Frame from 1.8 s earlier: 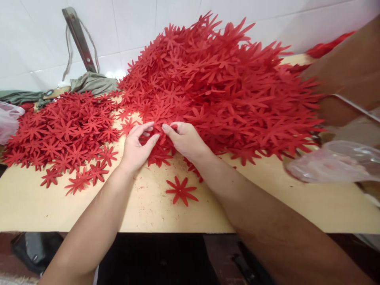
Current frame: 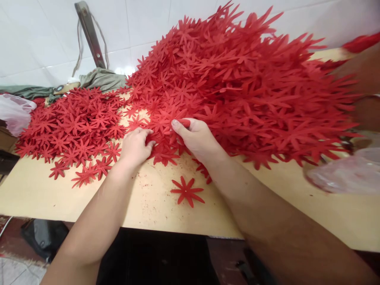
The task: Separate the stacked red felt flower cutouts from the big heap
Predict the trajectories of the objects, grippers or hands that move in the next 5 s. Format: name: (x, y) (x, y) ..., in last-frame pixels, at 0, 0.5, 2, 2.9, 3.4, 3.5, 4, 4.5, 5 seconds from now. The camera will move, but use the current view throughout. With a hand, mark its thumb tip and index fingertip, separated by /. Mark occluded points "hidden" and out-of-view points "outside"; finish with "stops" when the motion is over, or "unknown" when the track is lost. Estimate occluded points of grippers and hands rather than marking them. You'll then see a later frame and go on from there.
stack of red felt flower cutouts: (166, 127) (162, 128) (159, 132) (156, 135) (158, 131) (165, 129) (168, 126) (157, 133) (166, 128)
left hand: (152, 142)/(155, 134) (145, 130)/(145, 118) (155, 124)/(149, 130) (154, 126)/(151, 130) (144, 122)/(143, 130) (141, 121)/(140, 128) (152, 124)/(146, 126) (157, 125)/(155, 126) (146, 126)/(147, 117)
right hand: (168, 121)/(175, 132) (163, 131)/(164, 126) (162, 136)/(166, 136) (159, 138)/(153, 132) (164, 133)/(160, 131) (167, 129)/(167, 128) (168, 126)/(171, 125) (157, 137)/(161, 137) (165, 129)/(164, 127)

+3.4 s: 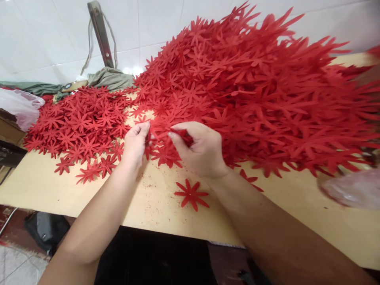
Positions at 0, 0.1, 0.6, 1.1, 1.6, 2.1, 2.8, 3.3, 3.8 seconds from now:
stack of red felt flower cutouts: (164, 131) (172, 130) (175, 127) (164, 133) (173, 129) (169, 130) (167, 130) (166, 128) (175, 127)
left hand: (151, 121)/(150, 129) (148, 120)/(146, 127) (159, 124)/(153, 126) (164, 126)/(162, 126) (152, 126)/(154, 117) (177, 136)/(173, 132) (160, 129)/(160, 121) (151, 122)/(148, 121) (172, 128)/(171, 124)
right hand: (171, 134)/(167, 132) (175, 130)/(174, 129) (176, 126)/(179, 126) (164, 137)/(168, 138) (172, 130)/(171, 128) (167, 129)/(182, 143) (169, 132)/(161, 130) (174, 130)/(167, 127) (173, 122)/(188, 141)

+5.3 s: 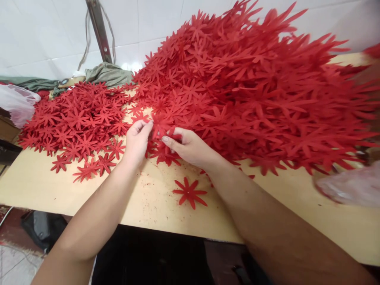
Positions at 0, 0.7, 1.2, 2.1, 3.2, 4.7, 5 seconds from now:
stack of red felt flower cutouts: (161, 133) (162, 128) (164, 127) (173, 127) (168, 131) (177, 121) (172, 124)
left hand: (153, 120)/(150, 130) (155, 124)/(154, 129) (161, 123)/(154, 136) (177, 131)/(167, 144) (170, 128)/(163, 130) (169, 130)/(160, 132) (165, 122)/(150, 134)
right hand: (158, 138)/(164, 143) (164, 132)/(167, 135) (164, 130)/(167, 132) (168, 127)/(177, 128) (163, 133)/(170, 139) (181, 112)/(190, 125) (174, 123)/(184, 122)

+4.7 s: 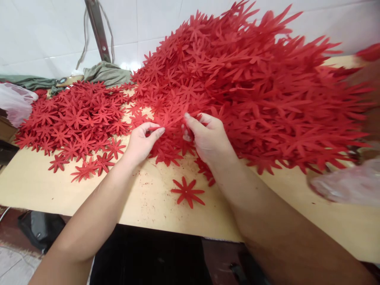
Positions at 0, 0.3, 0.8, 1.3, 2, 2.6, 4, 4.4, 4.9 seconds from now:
stack of red felt flower cutouts: (176, 120) (171, 123) (167, 129) (173, 123) (168, 124) (171, 129) (172, 121) (174, 127) (170, 127)
left hand: (167, 129)/(159, 131) (164, 122)/(148, 134) (173, 133)/(156, 133) (162, 122)/(150, 126) (164, 123)/(151, 130) (172, 131)/(171, 129) (154, 126)/(153, 120) (151, 119)/(149, 112) (170, 124)/(169, 121)
right hand: (180, 112)/(188, 124) (173, 123)/(182, 122) (163, 130)/(171, 133) (175, 118)/(183, 124) (169, 128)/(177, 129) (161, 135)/(171, 133) (180, 118)/(188, 122) (172, 125)/(180, 126) (165, 126)/(179, 138)

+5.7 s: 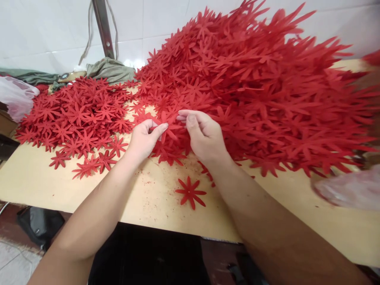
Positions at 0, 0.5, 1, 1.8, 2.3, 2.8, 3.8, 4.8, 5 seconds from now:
stack of red felt flower cutouts: (169, 125) (169, 128) (179, 123) (167, 129) (174, 124) (171, 125) (176, 123) (174, 129) (178, 122)
left hand: (171, 122)/(159, 134) (170, 118)/(168, 137) (171, 121)/(171, 129) (155, 113)/(150, 122) (174, 124)/(164, 126) (157, 114)/(151, 122) (174, 125)/(164, 128) (173, 130)/(167, 131) (163, 121)/(156, 125)
right hand: (182, 117)/(178, 116) (170, 131)/(174, 129) (183, 117)/(190, 129) (165, 133)/(177, 134) (177, 118)/(194, 137) (169, 129)/(180, 132) (181, 116)/(192, 135) (171, 126)/(177, 133) (178, 125)/(182, 121)

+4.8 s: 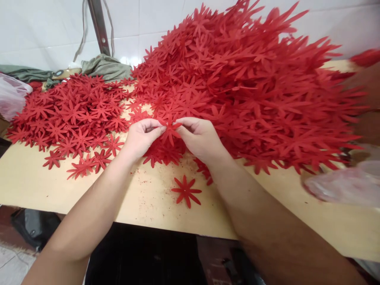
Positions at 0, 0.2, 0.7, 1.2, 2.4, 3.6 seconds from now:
stack of red felt flower cutouts: (170, 128) (174, 121) (170, 123) (172, 125) (170, 126) (165, 121)
left hand: (168, 129)/(163, 130) (158, 120)/(151, 124) (162, 119)/(153, 124) (168, 125)/(161, 128) (169, 122)/(168, 130) (155, 117)/(155, 125)
right hand: (167, 125)/(173, 132) (174, 124)/(177, 120) (172, 122)/(180, 129) (174, 117)/(179, 127) (171, 129)/(168, 126) (173, 124)/(173, 120)

